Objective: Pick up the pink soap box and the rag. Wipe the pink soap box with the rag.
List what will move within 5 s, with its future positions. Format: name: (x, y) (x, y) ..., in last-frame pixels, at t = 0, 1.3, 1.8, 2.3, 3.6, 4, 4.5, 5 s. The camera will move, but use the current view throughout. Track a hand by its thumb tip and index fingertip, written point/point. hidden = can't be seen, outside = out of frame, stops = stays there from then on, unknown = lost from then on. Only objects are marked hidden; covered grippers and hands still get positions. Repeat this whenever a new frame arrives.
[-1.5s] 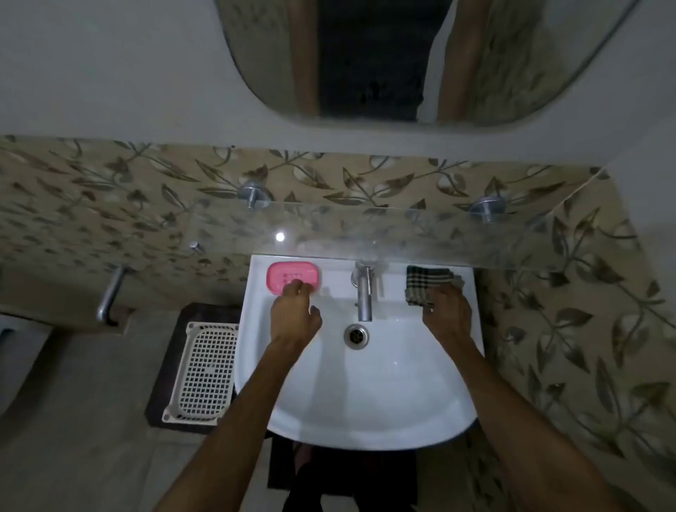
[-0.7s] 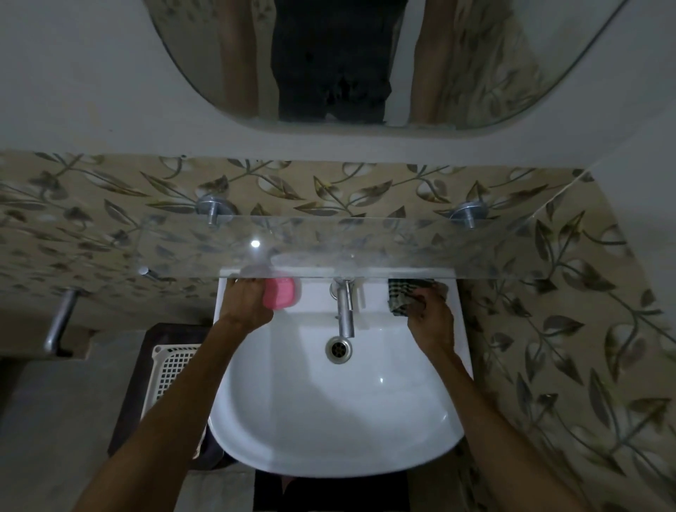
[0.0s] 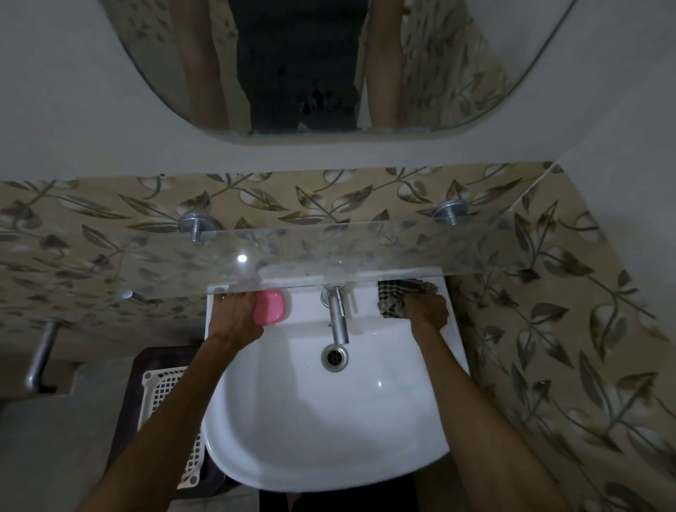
pink soap box: (262, 307) (288, 313) (317, 338) (301, 350) (315, 325) (308, 325) (315, 343) (323, 354)
green checked rag: (401, 298) (419, 295) (384, 366) (374, 352) (358, 369) (378, 440) (389, 394) (380, 417)
left hand: (245, 334)/(251, 303) (295, 341)/(271, 298) (354, 359)/(305, 320) (297, 373)/(312, 322) (310, 343)/(323, 291) (302, 339)/(328, 292) (300, 321)/(328, 310) (311, 344)/(351, 316)
right hand: (411, 300)/(417, 306) (418, 286)/(422, 284) (374, 345)/(380, 330) (355, 323)/(360, 313) (350, 388)/(360, 408) (355, 384)/(353, 399) (381, 370)/(370, 363) (371, 386)/(366, 391)

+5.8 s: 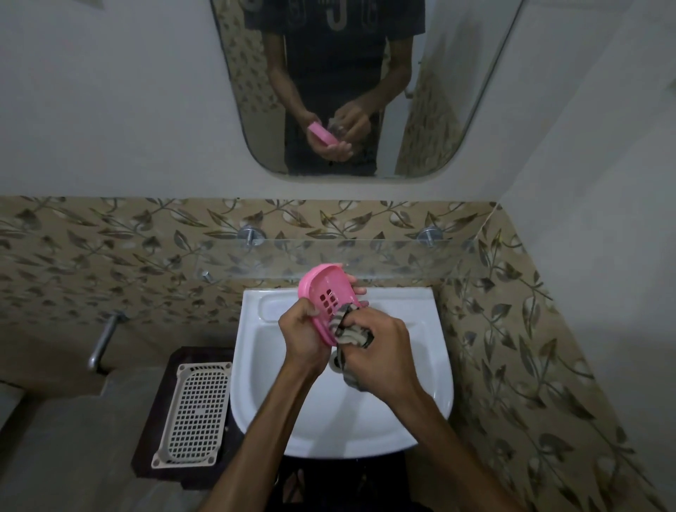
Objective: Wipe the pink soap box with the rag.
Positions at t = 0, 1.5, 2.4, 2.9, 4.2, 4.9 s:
pink soap box: (327, 301) (319, 308) (322, 299) (334, 294) (319, 284) (323, 290)
green checked rag: (349, 340) (355, 341) (382, 319) (363, 347) (352, 330) (357, 326)
left hand: (324, 307)/(354, 273) (315, 309)/(328, 287) (315, 300)/(328, 278) (335, 295)/(349, 265) (314, 285)/(328, 262) (312, 291)/(328, 271)
right hand: (352, 337)/(339, 327) (352, 309)/(347, 307) (377, 288)/(378, 294) (359, 297)/(361, 299) (353, 305)/(348, 307) (363, 304)/(357, 311)

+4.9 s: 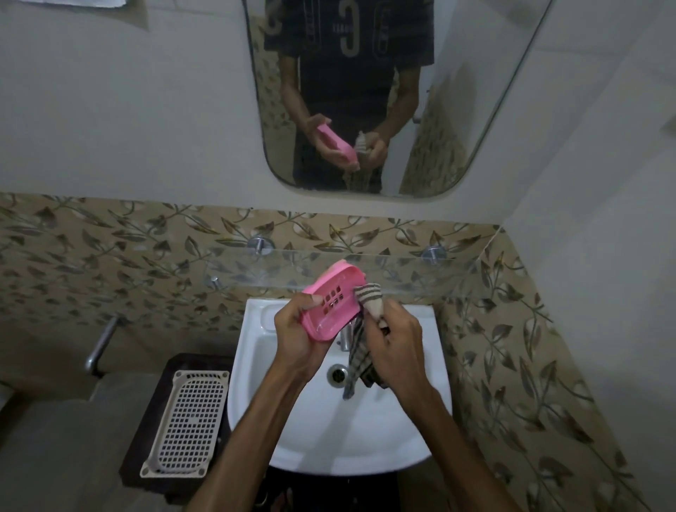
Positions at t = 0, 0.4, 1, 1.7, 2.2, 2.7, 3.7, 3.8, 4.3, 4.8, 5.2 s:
pink soap box: (333, 301) (330, 301) (336, 301) (347, 304) (333, 309) (335, 301) stops
green checked rag: (363, 338) (355, 346) (355, 347) (364, 354) (369, 370) (362, 343) (351, 341) (365, 347) (365, 361) stops
left hand: (322, 300)/(339, 283) (331, 305)/(338, 280) (330, 315)/(345, 265) (342, 311)/(356, 290) (337, 297)/(362, 290) (335, 268)/(354, 280) (315, 264)/(350, 274) (319, 265)/(355, 275) (318, 266)/(352, 272) (311, 276)/(348, 269) (312, 278)/(346, 270)
right hand: (370, 317)/(364, 323) (362, 332)/(359, 337) (358, 331)/(357, 344) (360, 318)/(366, 325) (375, 352)/(380, 355) (368, 344)/(371, 352) (358, 346)/(349, 342) (373, 319)/(364, 314) (369, 338)/(369, 348) (362, 345)/(365, 355) (364, 346)/(363, 354)

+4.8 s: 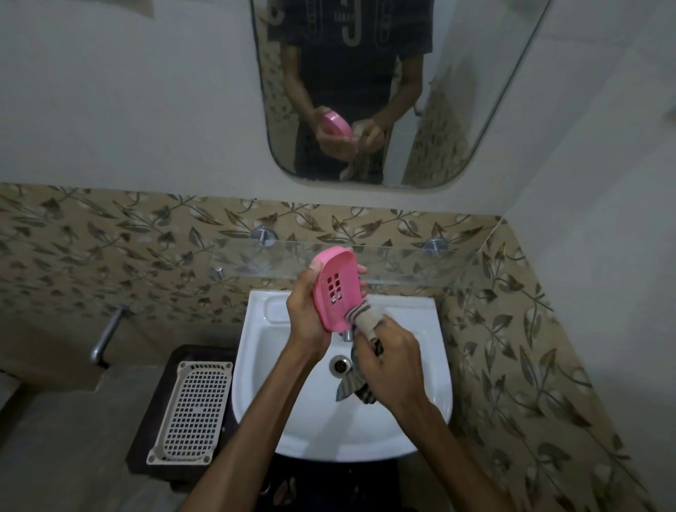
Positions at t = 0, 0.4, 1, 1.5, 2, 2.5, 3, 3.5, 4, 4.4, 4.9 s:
pink soap box: (337, 288) (335, 288) (334, 286) (336, 287) (339, 289) (339, 293) (337, 290) (339, 288) (349, 284) (344, 281) (351, 280)
green checked rag: (361, 350) (365, 350) (348, 336) (360, 343) (362, 344) (357, 350) (381, 317) (379, 311) (391, 311) (388, 323) (380, 329)
left hand: (314, 264)/(351, 258) (316, 266)/(349, 258) (313, 257)/(348, 255) (316, 257)/(352, 259) (317, 260)/(353, 262) (321, 275)/(353, 260) (323, 268)/(358, 270) (334, 267)/(362, 261) (346, 258)/(373, 262) (342, 250)/(368, 259) (339, 258)/(366, 256)
right hand: (364, 332)/(367, 341) (366, 333)/(365, 340) (358, 336)/(356, 339) (364, 329)/(359, 329) (367, 329)/(357, 321) (355, 324)/(358, 320) (377, 303)/(384, 314) (385, 305)/(390, 312) (399, 302)/(392, 294) (395, 310)/(386, 304) (391, 311)/(395, 323)

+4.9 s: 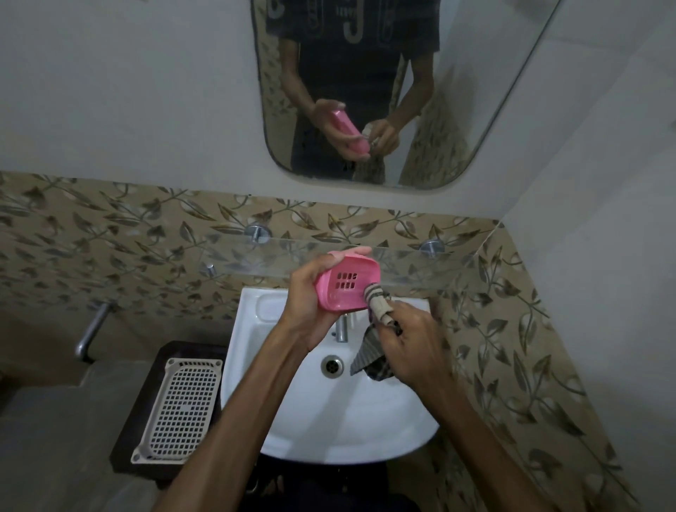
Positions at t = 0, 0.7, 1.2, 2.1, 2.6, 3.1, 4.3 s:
green checked rag: (375, 333) (370, 341) (375, 340) (378, 346) (372, 341) (371, 322) (359, 325)
left hand: (336, 259)/(363, 257) (337, 264)/(363, 258) (335, 267)/(361, 261) (340, 280)/(365, 257) (340, 281)/(365, 257) (339, 276)/(365, 253) (334, 279)/(363, 258)
right hand: (387, 315)/(391, 326) (382, 316)/(385, 335) (390, 312)/(389, 326) (385, 320)/(391, 341) (377, 323)/(377, 338) (378, 313)/(376, 325) (369, 312)/(360, 310)

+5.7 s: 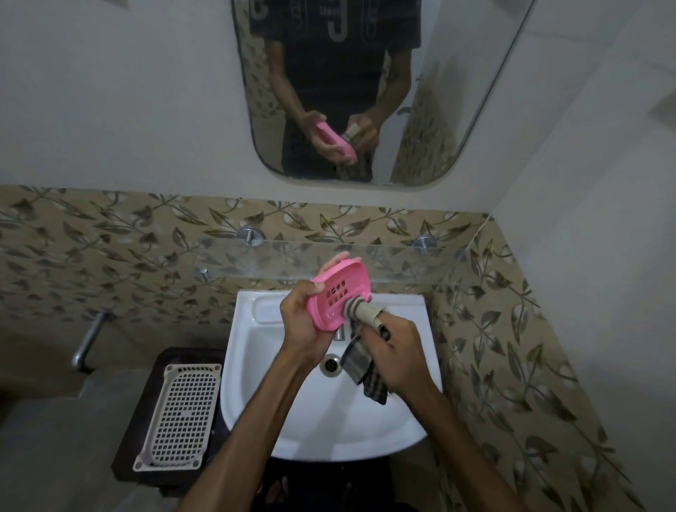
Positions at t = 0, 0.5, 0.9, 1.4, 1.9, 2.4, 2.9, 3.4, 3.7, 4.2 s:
pink soap box: (338, 293) (340, 290) (339, 283) (332, 285) (331, 274) (332, 274) (331, 273) stops
green checked rag: (362, 346) (357, 344) (358, 331) (358, 295) (358, 323) (354, 333) (350, 341) (345, 333) (344, 318) (349, 331)
left hand: (333, 285)/(352, 260) (327, 282)/(347, 258) (327, 269)/(345, 252) (330, 271)/(350, 272) (328, 265)/(348, 252) (330, 264)/(349, 252) (328, 264)/(346, 251) (325, 261)/(346, 246) stops
right hand: (363, 321)/(364, 339) (360, 321)/(356, 330) (349, 303)/(349, 305) (354, 297)/(363, 308) (355, 302)/(356, 315) (356, 306)/(344, 298) (353, 311)/(347, 308) (349, 310)/(339, 307) (348, 313)/(346, 319) (349, 309)/(348, 313)

